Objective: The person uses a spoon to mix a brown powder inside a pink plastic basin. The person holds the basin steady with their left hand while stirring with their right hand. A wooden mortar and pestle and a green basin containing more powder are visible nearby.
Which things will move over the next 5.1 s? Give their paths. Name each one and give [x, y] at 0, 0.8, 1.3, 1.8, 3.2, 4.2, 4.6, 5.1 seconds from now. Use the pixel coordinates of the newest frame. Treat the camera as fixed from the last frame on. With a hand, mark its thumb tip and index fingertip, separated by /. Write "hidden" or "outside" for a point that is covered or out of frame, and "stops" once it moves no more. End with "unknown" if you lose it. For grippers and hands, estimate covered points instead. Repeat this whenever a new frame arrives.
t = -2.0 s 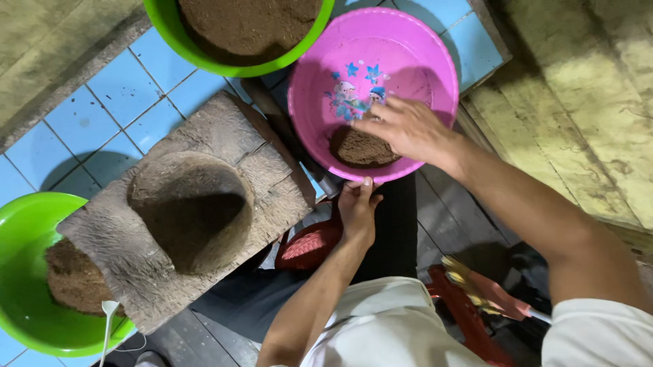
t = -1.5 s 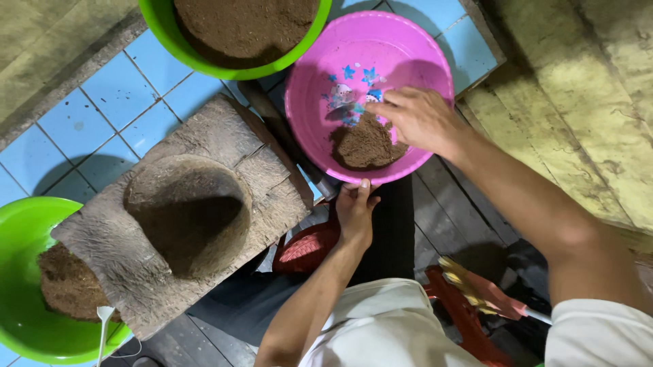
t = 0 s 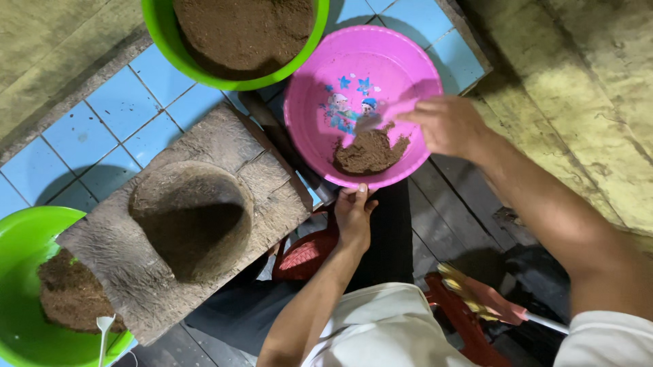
metal spoon: [383, 120] [400, 98] [420, 111] [394, 96] [423, 115] [422, 126] [422, 124] [387, 160]
right hand: [421, 119]/[390, 122] [435, 109]/[414, 100] [455, 130]/[434, 118] [425, 114]/[408, 100] [448, 119]/[444, 116] [449, 125]/[448, 127] [446, 123]/[445, 114] [408, 162]/[401, 166]

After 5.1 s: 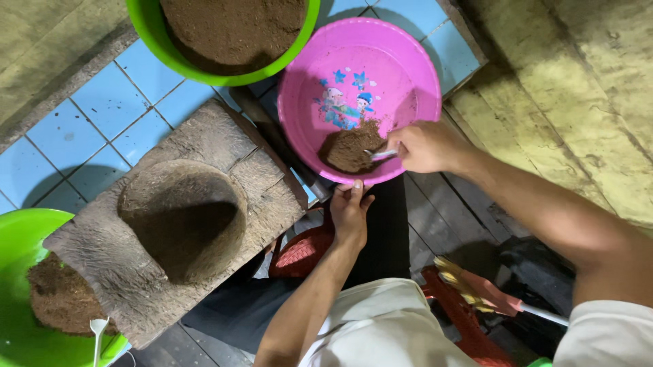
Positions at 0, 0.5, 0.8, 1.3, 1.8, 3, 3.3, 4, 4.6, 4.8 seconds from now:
pink plastic basin: [359, 101] [360, 100] [359, 101] [359, 101] [358, 100] [356, 100] [383, 96] stops
metal spoon: [383, 155] [369, 126] [368, 143] [382, 149] [364, 135] [374, 136] [374, 102] [397, 93] [411, 93] [400, 107]
left hand: [359, 183]/[355, 186] [360, 182]/[356, 185] [360, 182]/[356, 186] [359, 181]/[356, 185] [359, 180]/[355, 185] [362, 180]/[357, 183] [370, 178]/[367, 179] stops
right hand: [404, 157]/[396, 161] [410, 128]/[407, 129] [402, 151]/[390, 143] [405, 164]/[402, 157] [401, 146]/[395, 143] [408, 139]/[403, 137] [406, 109]/[401, 102] [428, 102]/[425, 100] [446, 101]/[438, 100] [430, 115]/[426, 118]

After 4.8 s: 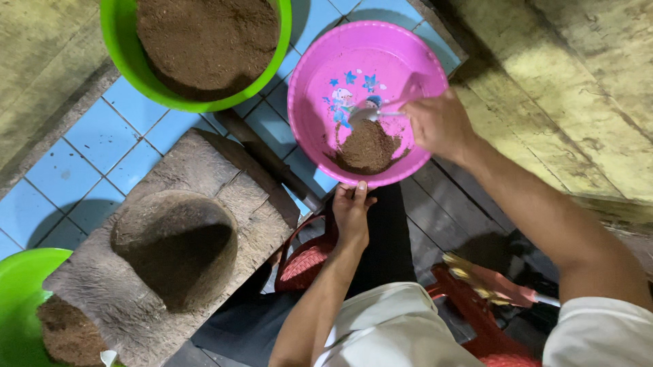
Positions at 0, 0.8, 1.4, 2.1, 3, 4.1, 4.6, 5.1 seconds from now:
metal spoon: [384, 113] [396, 137] [389, 156] [385, 144] [401, 111] [415, 129] [430, 113] [419, 119]
right hand: [414, 118]/[410, 121] [427, 145]/[420, 144] [410, 163]/[407, 163] [418, 154]/[415, 150] [431, 123]/[427, 116] [451, 138]/[443, 134] [463, 123]/[462, 121] [441, 117]/[436, 99]

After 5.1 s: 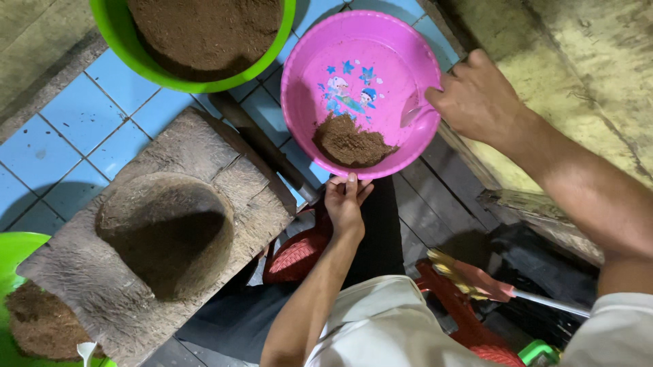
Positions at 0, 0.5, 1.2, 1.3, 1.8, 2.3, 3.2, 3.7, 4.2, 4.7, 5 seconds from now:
metal spoon: [420, 111] [411, 130] [407, 133] [404, 129] [403, 97] [363, 115] [331, 103] [341, 91] [357, 99] [365, 106] [367, 125]
right hand: [442, 110]/[438, 92] [441, 116]/[434, 117] [441, 120]/[439, 123] [441, 122]/[432, 120] [418, 100]/[426, 93] [394, 119]/[396, 118] [352, 118]/[348, 115] [369, 100]/[364, 96] [384, 105]/[388, 105] [393, 117]/[395, 115] [389, 132]/[392, 131]

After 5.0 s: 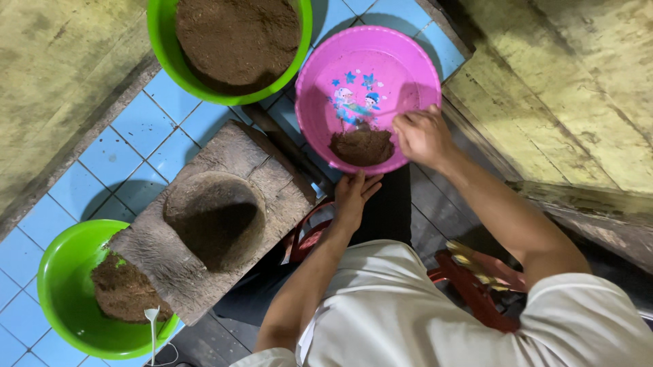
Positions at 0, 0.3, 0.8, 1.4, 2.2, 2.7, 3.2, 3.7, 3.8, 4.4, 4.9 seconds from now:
metal spoon: [379, 126] [373, 108] [390, 123] [378, 134] [417, 118] [391, 144] [395, 135] [396, 115] [389, 106] [274, 20] [318, 30]
left hand: [363, 169]/[363, 167] [364, 169]/[363, 167] [363, 169]/[364, 167] [364, 169]/[366, 168] [365, 169]/[365, 167] [358, 168]/[357, 170] [340, 167]/[352, 167] [319, 129]/[335, 113] [316, 117]/[335, 97] [273, 99]/[280, 73] [336, 126]/[339, 119]
right hand: [399, 132]/[401, 132] [400, 117]/[402, 116] [415, 131]/[418, 130] [406, 134]/[406, 134] [441, 133]/[437, 128] [408, 150]/[406, 148] [415, 143]/[412, 139] [422, 121]/[419, 117] [417, 113]/[412, 107] [306, 12]/[297, 17] [351, 38]/[341, 31]

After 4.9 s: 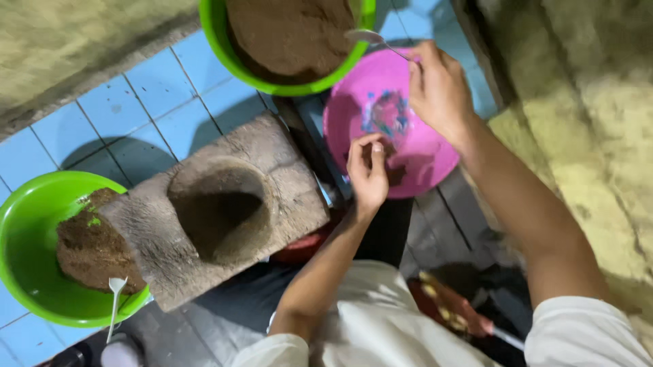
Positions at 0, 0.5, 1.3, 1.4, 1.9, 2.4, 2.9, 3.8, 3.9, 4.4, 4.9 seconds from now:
metal spoon: [387, 46] [436, 144] [405, 166] [397, 174] [405, 158] [387, 158] [378, 137] [400, 172] [404, 166] [429, 139] [398, 169]
left hand: [374, 144]/[379, 138] [387, 195]/[390, 206] [372, 190]/[376, 190] stops
right hand: [417, 64]/[410, 54] [453, 160]/[452, 154] [425, 185]/[426, 180] [419, 192]/[418, 188] [425, 168]/[430, 161] [409, 176]/[409, 168] [401, 146]/[396, 138] [416, 182]/[417, 177] [419, 174]/[420, 172] [453, 158]/[454, 155] [412, 180]/[413, 178]

